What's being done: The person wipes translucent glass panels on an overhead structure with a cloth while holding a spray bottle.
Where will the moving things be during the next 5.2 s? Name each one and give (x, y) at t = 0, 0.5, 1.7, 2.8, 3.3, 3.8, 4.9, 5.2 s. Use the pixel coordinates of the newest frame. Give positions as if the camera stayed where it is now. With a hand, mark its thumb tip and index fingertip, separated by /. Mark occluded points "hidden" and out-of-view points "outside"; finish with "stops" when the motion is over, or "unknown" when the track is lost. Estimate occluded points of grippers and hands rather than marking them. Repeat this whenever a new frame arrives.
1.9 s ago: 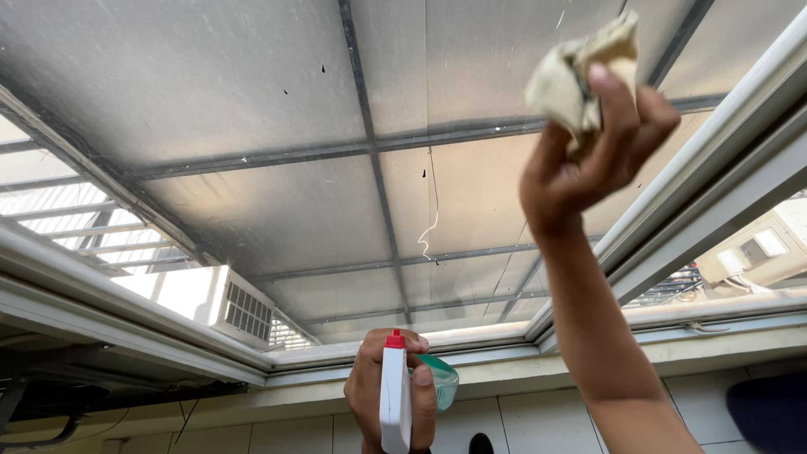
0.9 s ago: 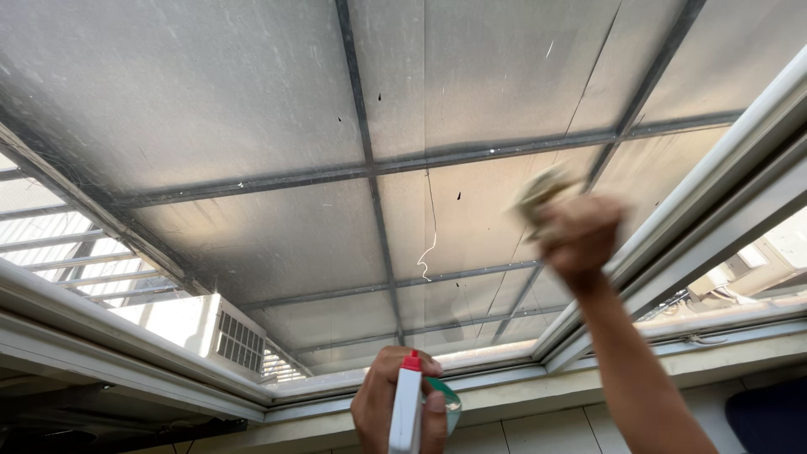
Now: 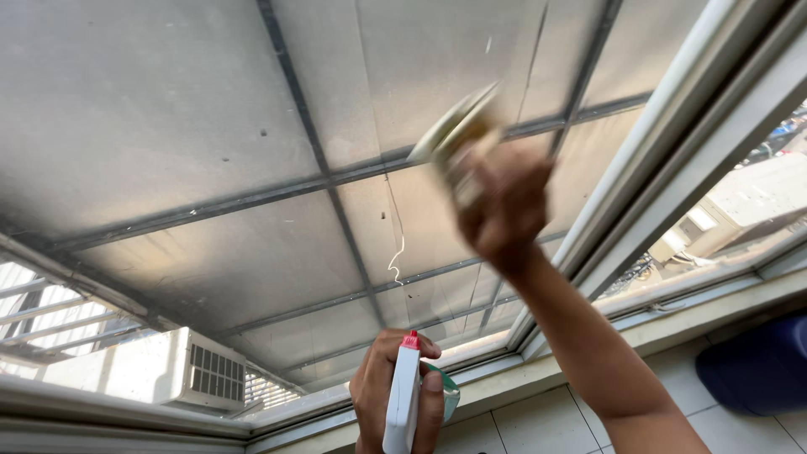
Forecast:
cream cleaning cloth: (459, 139) (520, 84) (378, 123) (268, 87) outside outside (519, 27) (601, 75)
green spray bottle with white head and red nozzle: (411, 392) (447, 354) (385, 341) (350, 368) (338, 382) (340, 382) (381, 364) (379, 364)
left hand: (434, 366)/(423, 351) (474, 329)/(463, 313) (402, 307)/(391, 294) (364, 333)/(355, 320) (349, 348)/(343, 337) (354, 348)/(348, 339) (404, 336)/(392, 328) (400, 332)/(390, 328)
right hand: (473, 186)/(476, 159) (518, 132)/(569, 103) (399, 163)/(402, 129) (288, 140)/(281, 105) (283, 59)/(293, 12) outside outside (589, 83)/(629, 53)

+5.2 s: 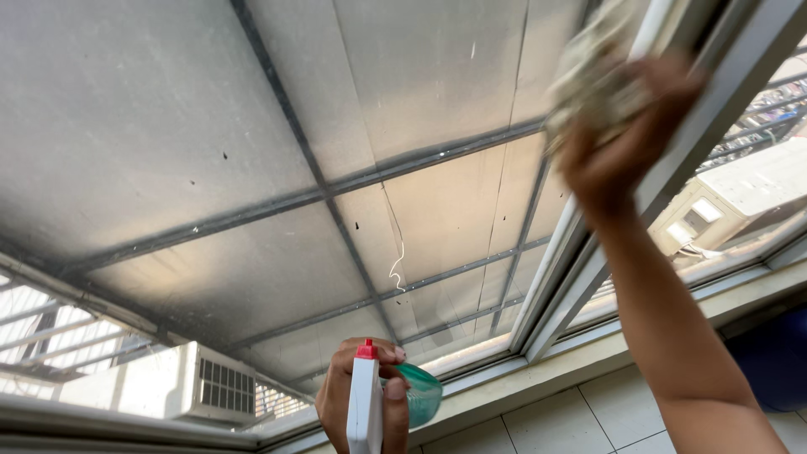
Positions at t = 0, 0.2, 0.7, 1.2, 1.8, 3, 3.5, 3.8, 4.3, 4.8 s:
cream cleaning cloth: (595, 82) (550, 55) (583, 115) (595, 157) (596, 174) (510, 169) (430, 227) (339, 323) (319, 327) (336, 310)
green spray bottle with white head and red nozzle: (377, 399) (395, 400) (385, 412) (404, 403) (402, 404) (351, 449) outside outside outside outside
left hand: (397, 364)/(388, 358) (412, 365)/(402, 352) (397, 379)/(390, 366) (420, 374)/(411, 360) (418, 374)/(409, 360) (367, 416)/(357, 400) (328, 433)/(320, 420) (334, 446)/(326, 430) stops
right hand: (583, 91)/(623, 58) (549, 57)/(605, 16) (572, 121)/(601, 99) (586, 160)/(620, 138) (582, 178)/(618, 156) (498, 197)/(527, 175) (382, 285)/(393, 263) (348, 338)/(340, 339) (335, 343)/(329, 333) (366, 327)/(367, 315)

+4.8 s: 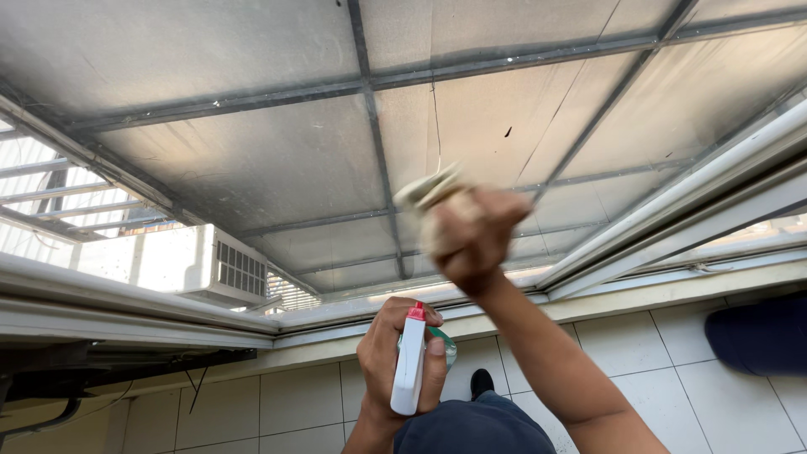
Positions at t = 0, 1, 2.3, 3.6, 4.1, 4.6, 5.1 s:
cream cleaning cloth: (435, 202) (696, 239) (628, 189) (532, 158) (549, 182) (537, 210) (546, 219)
green spray bottle with white head and red nozzle: (414, 358) (571, 301) (488, 373) (420, 397) (396, 394) (385, 389) (404, 379)
left hand: (436, 335)/(428, 318) (600, 290)/(588, 274) (494, 345)/(485, 335) (434, 370)/(422, 357) (407, 365)/(396, 350) (395, 359)/(385, 346) (414, 351)/(406, 336)
right hand: (462, 226)/(474, 212) (699, 236)/(737, 233) (633, 192)/(652, 185) (514, 184)/(527, 173) (543, 200)/(562, 184) (538, 204)/(553, 196) (543, 205)/(560, 190)

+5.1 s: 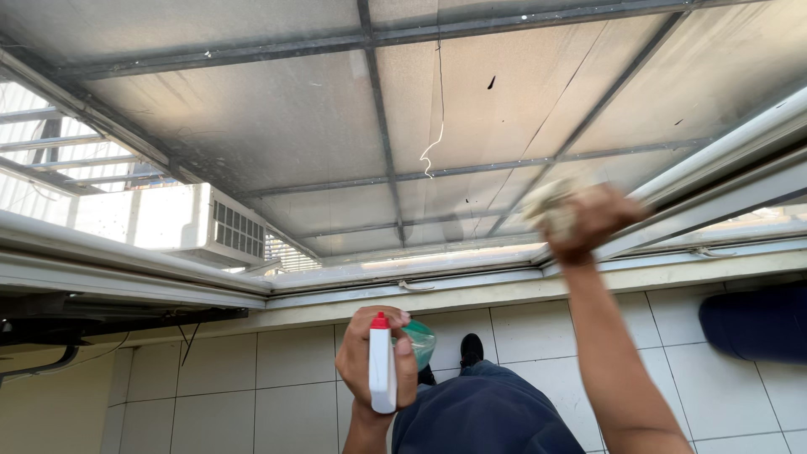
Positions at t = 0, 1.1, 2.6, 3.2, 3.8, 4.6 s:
cream cleaning cloth: (551, 206) (637, 204) (674, 153) (631, 168) (528, 189) (388, 236)
green spray bottle with white head and red nozzle: (390, 359) (460, 333) (508, 351) (500, 366) (441, 384) (372, 369)
left hand: (402, 331)/(395, 316) (480, 309)/(472, 294) (519, 324)/(510, 311) (509, 337)/(497, 326) (454, 355)/(445, 343) (394, 348)/(386, 334)
right hand: (549, 191)/(569, 176) (638, 195)/(673, 197) (651, 175)/(692, 156) (615, 177)/(647, 170) (504, 209)/(520, 193) (392, 242)/(386, 238)

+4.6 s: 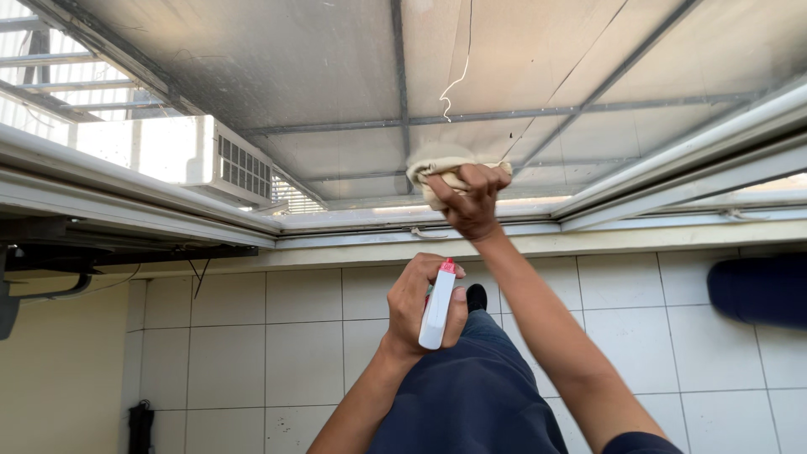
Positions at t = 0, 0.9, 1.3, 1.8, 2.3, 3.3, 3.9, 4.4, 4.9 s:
cream cleaning cloth: (444, 177) (558, 147) (474, 187) (489, 186) (550, 178) (769, 190) (607, 186) (593, 194) (577, 192)
green spray bottle with white head and red nozzle: (438, 304) (378, 308) (394, 301) (443, 298) (525, 310) (602, 270) (561, 293) stops
left hand: (460, 286)/(453, 271) (396, 286)/(389, 273) (416, 283)/(410, 270) (465, 283)/(458, 268) (546, 294)/(539, 280) (617, 262)/(609, 257) (573, 279)/(568, 268) (569, 280)/(562, 272) (570, 281)/(562, 271)
right hand: (446, 184)/(443, 178) (535, 163)/(563, 152) (473, 195)/(464, 192) (468, 196)/(462, 196) (547, 183)/(562, 177) (764, 191)/(805, 191) (594, 188)/(596, 183) (588, 193)/(595, 189) (574, 193)/(578, 188)

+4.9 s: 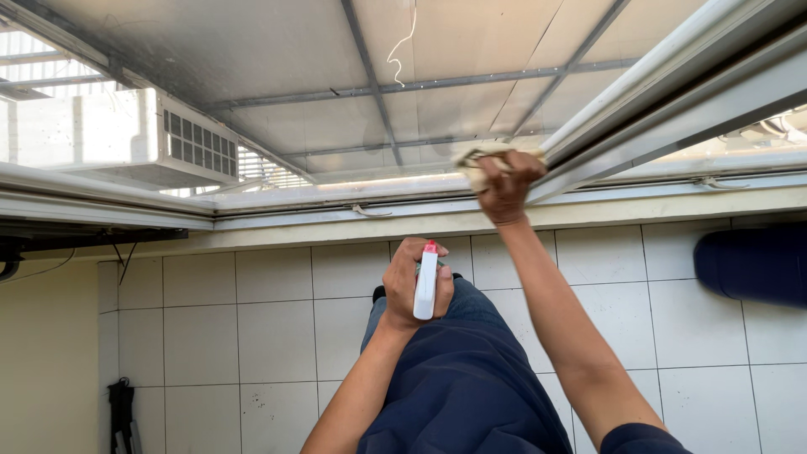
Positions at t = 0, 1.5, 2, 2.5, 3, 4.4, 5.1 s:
cream cleaning cloth: (485, 161) (443, 141) (448, 141) (415, 160) (387, 170) (353, 153) (461, 169)
green spray bottle with white head and red nozzle: (427, 281) (370, 300) (342, 299) (323, 303) (316, 302) (360, 284) (351, 286)
left hand: (445, 263)/(435, 252) (381, 279)/(372, 270) (353, 279)/(343, 269) (335, 284)/(326, 276) (330, 282)/(319, 273) (372, 270)/(365, 259) (366, 272)/(359, 262)
right hand: (485, 163)/(483, 156) (431, 146)/(451, 137) (443, 142)/(466, 136) (400, 158)/(409, 151) (383, 174)/(378, 168) (366, 164)/(356, 156) (444, 167)/(466, 161)

